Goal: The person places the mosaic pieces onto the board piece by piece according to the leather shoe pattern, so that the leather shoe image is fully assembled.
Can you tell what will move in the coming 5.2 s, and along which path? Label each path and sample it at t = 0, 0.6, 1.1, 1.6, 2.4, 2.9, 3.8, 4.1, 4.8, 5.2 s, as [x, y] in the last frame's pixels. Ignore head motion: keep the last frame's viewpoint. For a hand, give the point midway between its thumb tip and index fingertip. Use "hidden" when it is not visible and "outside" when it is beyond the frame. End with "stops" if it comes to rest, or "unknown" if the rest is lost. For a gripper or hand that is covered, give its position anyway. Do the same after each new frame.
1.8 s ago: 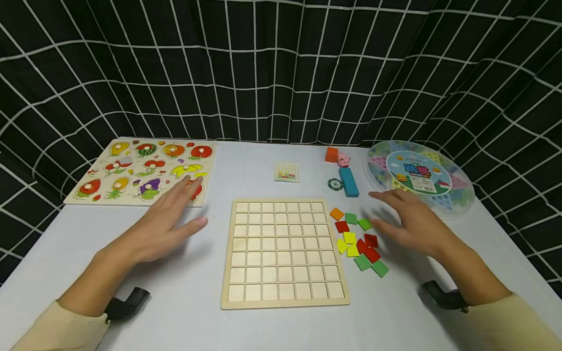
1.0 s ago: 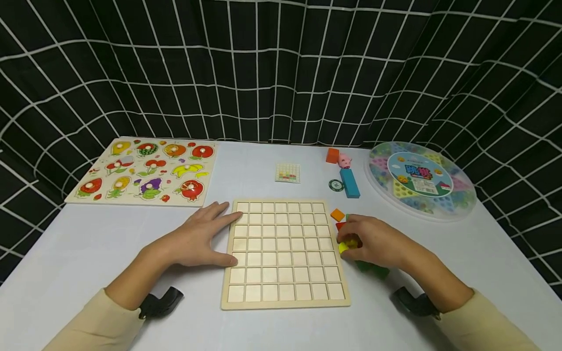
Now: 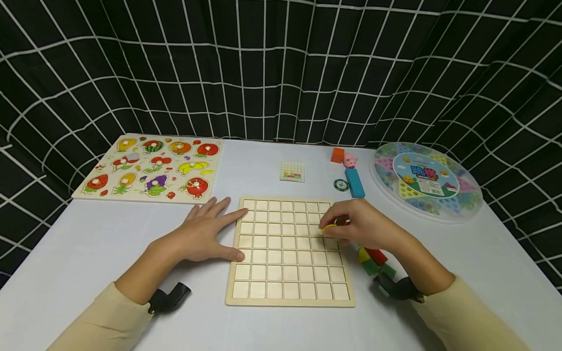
yellow quarter-circle tile: [328, 227] [261, 240] stops
yellow quarter-circle tile: [363, 255] [363, 255] [363, 255] [363, 255] [363, 255] [363, 255] [362, 253] [362, 254] [361, 250] [353, 242]
right hand: [328, 233] [267, 239] [264, 246] [306, 242] [367, 259] [365, 256] [361, 259] [361, 261] [359, 259] [352, 250]

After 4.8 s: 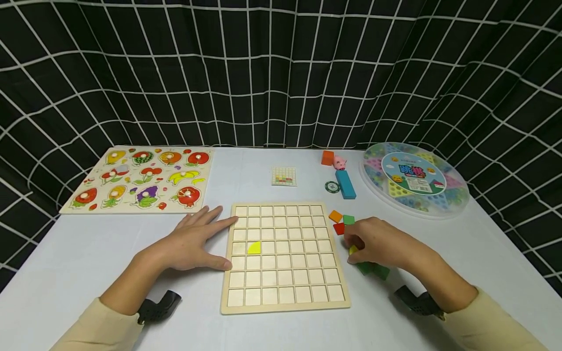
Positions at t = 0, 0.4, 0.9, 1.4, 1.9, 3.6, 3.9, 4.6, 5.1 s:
yellow quarter-circle tile: [353, 250] [344, 241] [314, 235] [286, 236] [280, 249] stops
right hand: [352, 258] [344, 250] [317, 238] [289, 237] [283, 245] [283, 249] [285, 249] [350, 238] [354, 240]

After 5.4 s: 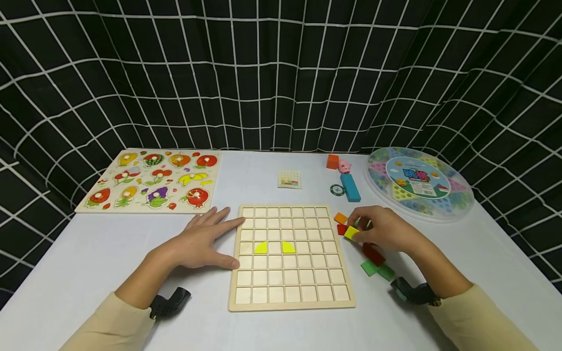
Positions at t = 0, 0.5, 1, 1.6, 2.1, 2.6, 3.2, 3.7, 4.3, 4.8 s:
yellow square tile: [351, 233] [314, 228] [274, 253] [275, 262] stops
orange square tile: [341, 218] [341, 218] [341, 218] [341, 218] [341, 218] [341, 218] [339, 218] [337, 217] [336, 211] [288, 234]
right hand: [354, 235] [316, 224] [278, 250] [279, 260] [278, 265] [278, 263] [326, 221] [341, 216] [338, 208] [291, 230]

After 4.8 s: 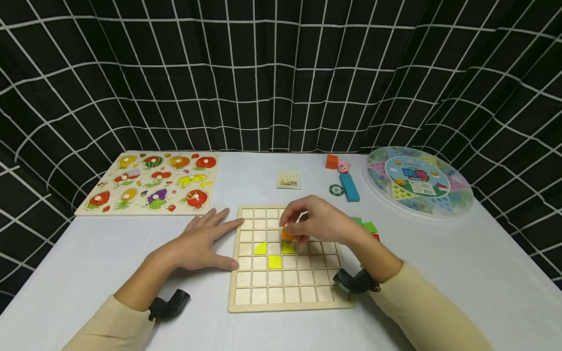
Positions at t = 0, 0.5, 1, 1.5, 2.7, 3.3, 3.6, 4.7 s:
orange square tile: [287, 234] [260, 260] stops
green square tile: [357, 220] [357, 220] [357, 220] [357, 220] [356, 222] [339, 217] [300, 235] [259, 280]
right hand: [289, 231] [263, 257] [261, 263] [269, 258] [357, 224] [343, 217] [305, 233] [266, 277]

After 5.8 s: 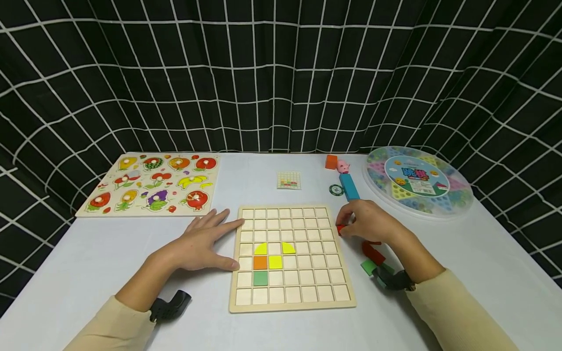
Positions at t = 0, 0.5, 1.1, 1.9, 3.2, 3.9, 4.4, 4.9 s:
red square tile: [340, 229] [341, 230] [307, 238] [276, 278] stops
red square tile: [374, 238] [374, 238] [374, 238] [374, 238] [373, 237] [354, 233] [299, 264] [291, 278]
right hand: [343, 230] [344, 231] [310, 237] [278, 276] [377, 240] [354, 231] [304, 262] [294, 274]

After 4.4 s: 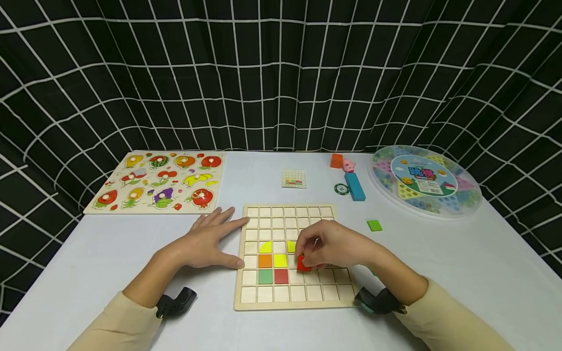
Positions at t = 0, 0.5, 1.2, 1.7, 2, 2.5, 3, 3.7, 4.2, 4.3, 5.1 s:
red square tile: [304, 263] [296, 277] stops
lime green square tile: [374, 225] [374, 225] [373, 224] [372, 223] [372, 225] [341, 230] [312, 273] stops
green square tile: [374, 266] [374, 266] [374, 266] [374, 266] [374, 266] [374, 266] [374, 266] [374, 266] [374, 266] [374, 267] [335, 266]
right hand: [309, 262] [299, 274] [354, 226] [374, 226] [374, 228] [344, 229] [317, 269] [325, 272] [372, 271] [376, 272] [338, 266]

